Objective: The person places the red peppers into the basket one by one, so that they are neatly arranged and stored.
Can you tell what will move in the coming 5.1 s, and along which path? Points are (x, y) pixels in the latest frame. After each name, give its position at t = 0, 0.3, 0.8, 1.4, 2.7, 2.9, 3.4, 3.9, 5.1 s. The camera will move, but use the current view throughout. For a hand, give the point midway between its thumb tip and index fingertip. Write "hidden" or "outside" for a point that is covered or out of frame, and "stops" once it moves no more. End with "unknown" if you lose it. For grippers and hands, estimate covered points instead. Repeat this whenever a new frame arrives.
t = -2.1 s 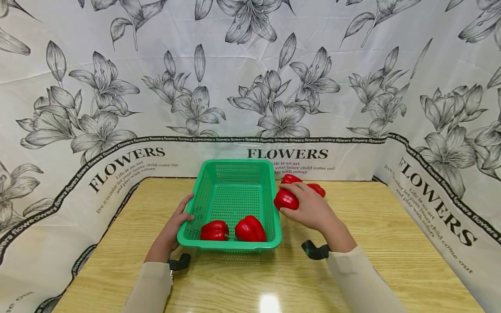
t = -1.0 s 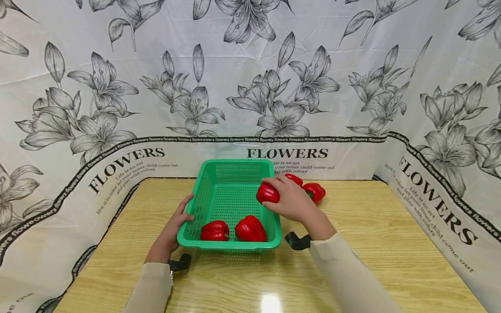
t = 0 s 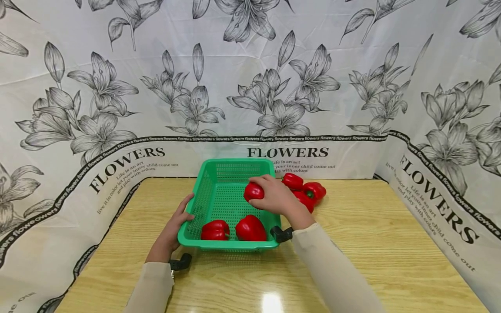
red bell pepper: (254, 192) (251, 191) (247, 195) (245, 201) (244, 212) stops
right hand: (257, 190) (254, 189) (250, 191) (248, 197) (247, 202) (246, 200) (249, 196) (255, 192) (280, 186)

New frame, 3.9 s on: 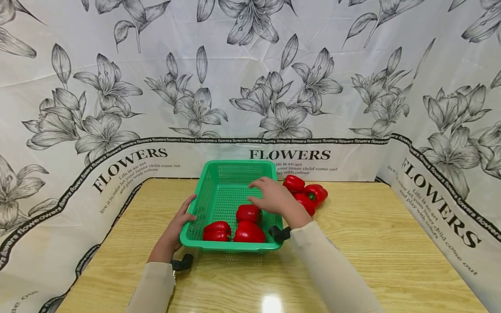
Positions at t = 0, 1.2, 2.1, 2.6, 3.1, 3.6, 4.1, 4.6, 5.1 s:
red bell pepper: (306, 204) (306, 204) (306, 204) (299, 203) (298, 204) (297, 206) (294, 207) stops
right hand: (257, 193) (282, 187) (297, 196) (301, 200) (302, 201) (300, 202) stops

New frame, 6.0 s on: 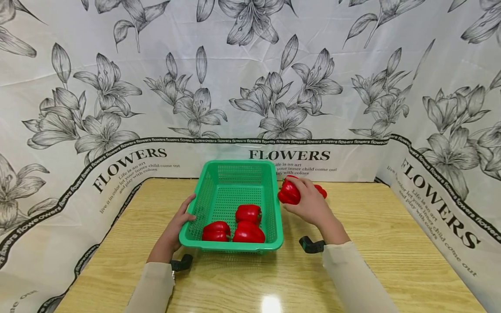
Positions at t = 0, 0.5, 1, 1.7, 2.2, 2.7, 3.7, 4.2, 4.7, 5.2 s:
red bell pepper: (290, 193) (285, 190) (273, 188) (258, 189) (248, 189) (244, 190) (228, 198) (224, 203) (221, 206) (222, 208)
right hand: (293, 191) (287, 187) (277, 184) (261, 186) (251, 185) (246, 187) (232, 196) (227, 201) stops

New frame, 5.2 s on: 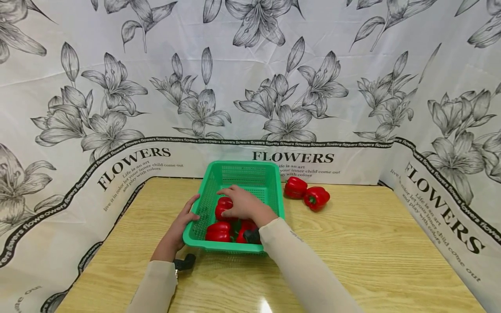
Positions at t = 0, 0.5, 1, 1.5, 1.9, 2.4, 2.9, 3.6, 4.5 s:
right hand: (227, 203) (230, 200) (237, 197) (246, 193) (255, 190) (268, 184) (281, 182) (296, 181) (308, 183)

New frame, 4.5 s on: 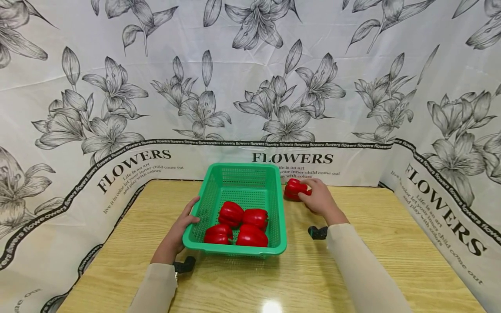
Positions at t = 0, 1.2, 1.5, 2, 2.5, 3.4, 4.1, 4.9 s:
red bell pepper: (311, 195) (315, 198) (314, 199) (315, 201) (314, 203) (307, 196) (304, 191) (296, 184)
right hand: (308, 187) (319, 191) (319, 192) (320, 194) (319, 196) (310, 191) (306, 188) (298, 183)

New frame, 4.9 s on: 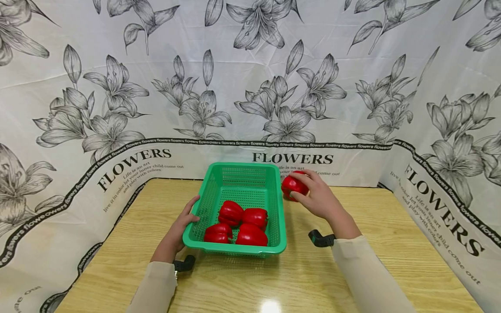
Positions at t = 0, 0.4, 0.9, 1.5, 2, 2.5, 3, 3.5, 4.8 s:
red bell pepper: (295, 186) (289, 184) (280, 182) (270, 183) (265, 183) (262, 186) (260, 186) (257, 188) (253, 195)
right hand: (298, 184) (293, 181) (284, 180) (274, 180) (269, 180) (266, 181) (264, 181) (261, 182) (258, 193)

